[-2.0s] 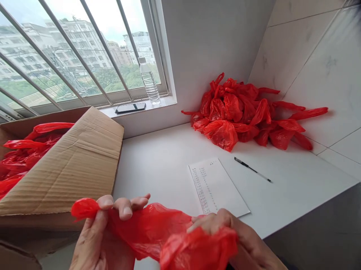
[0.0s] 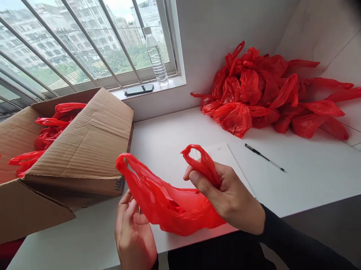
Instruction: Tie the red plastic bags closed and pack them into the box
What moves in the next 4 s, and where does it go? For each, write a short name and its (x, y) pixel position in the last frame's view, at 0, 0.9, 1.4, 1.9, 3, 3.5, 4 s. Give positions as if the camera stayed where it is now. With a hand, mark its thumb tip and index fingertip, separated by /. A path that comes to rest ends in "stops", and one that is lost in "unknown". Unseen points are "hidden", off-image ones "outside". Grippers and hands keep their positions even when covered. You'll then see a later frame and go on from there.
red plastic bag with candies: (178, 206) (188, 224) (189, 237) (186, 207) (167, 168) (175, 153) (183, 140)
left hand: (140, 196)/(139, 181) (148, 223)/(159, 218) (148, 249)/(154, 218) (167, 216)/(166, 199) unknown
right hand: (191, 176)/(186, 185) (182, 234)/(187, 247) (195, 199)/(199, 211) (179, 200)/(185, 208) (188, 136)/(179, 146) unknown

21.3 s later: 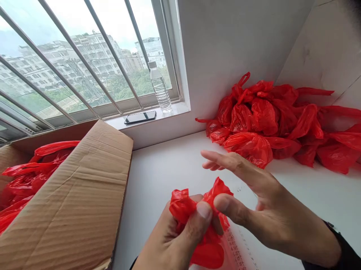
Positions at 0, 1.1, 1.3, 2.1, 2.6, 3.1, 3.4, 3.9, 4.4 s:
red plastic bag with candies: (206, 229) (199, 223) (195, 210) (193, 198) (191, 195) (190, 201) (187, 197) (164, 179) (144, 156)
right hand: (214, 206)/(204, 166) (193, 188)/(191, 191) (198, 176)/(201, 182) (220, 208)/(212, 202) (205, 232)/(200, 232) (206, 230)/(193, 216) (205, 228)/(192, 219) (209, 217)/(204, 214) (214, 201)/(211, 206)

